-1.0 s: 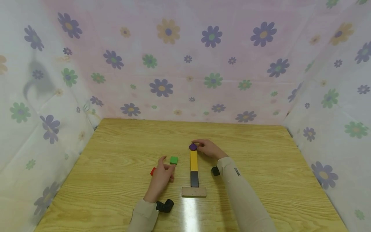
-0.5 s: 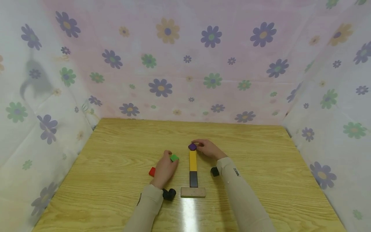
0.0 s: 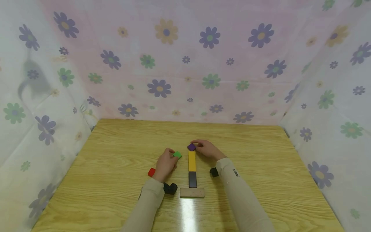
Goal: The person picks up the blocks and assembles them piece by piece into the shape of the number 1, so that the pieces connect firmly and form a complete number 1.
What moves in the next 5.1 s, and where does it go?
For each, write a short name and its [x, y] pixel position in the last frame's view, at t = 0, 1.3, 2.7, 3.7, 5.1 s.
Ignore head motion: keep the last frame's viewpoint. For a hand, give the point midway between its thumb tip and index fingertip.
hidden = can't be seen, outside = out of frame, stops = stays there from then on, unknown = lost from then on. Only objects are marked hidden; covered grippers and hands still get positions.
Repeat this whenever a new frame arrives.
green cube block: [177, 155] [185, 149] stops
left hand: [179, 155] [187, 149] stops

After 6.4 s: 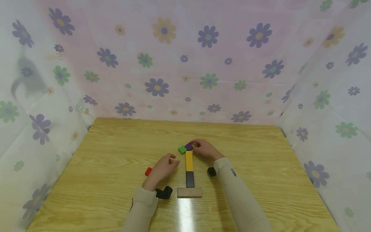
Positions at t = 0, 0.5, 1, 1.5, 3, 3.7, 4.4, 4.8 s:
red cube block: [148, 171] [149, 171] [150, 171] [150, 171] [152, 170] [155, 170] [159, 168] [161, 167]
left hand: [181, 160] [165, 164] [155, 171] [153, 171] [156, 171] [159, 171] [162, 169] [164, 168]

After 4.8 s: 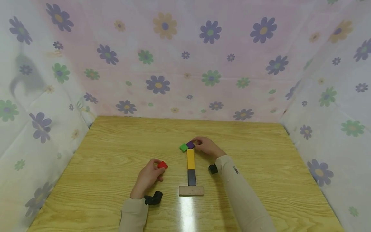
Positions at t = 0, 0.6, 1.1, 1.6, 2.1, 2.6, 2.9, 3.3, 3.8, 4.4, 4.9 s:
red cube block: [163, 166] [167, 162] [170, 160] [176, 157] [179, 153] stops
left hand: [166, 166] [170, 162] [173, 161] [179, 158] [181, 154] stops

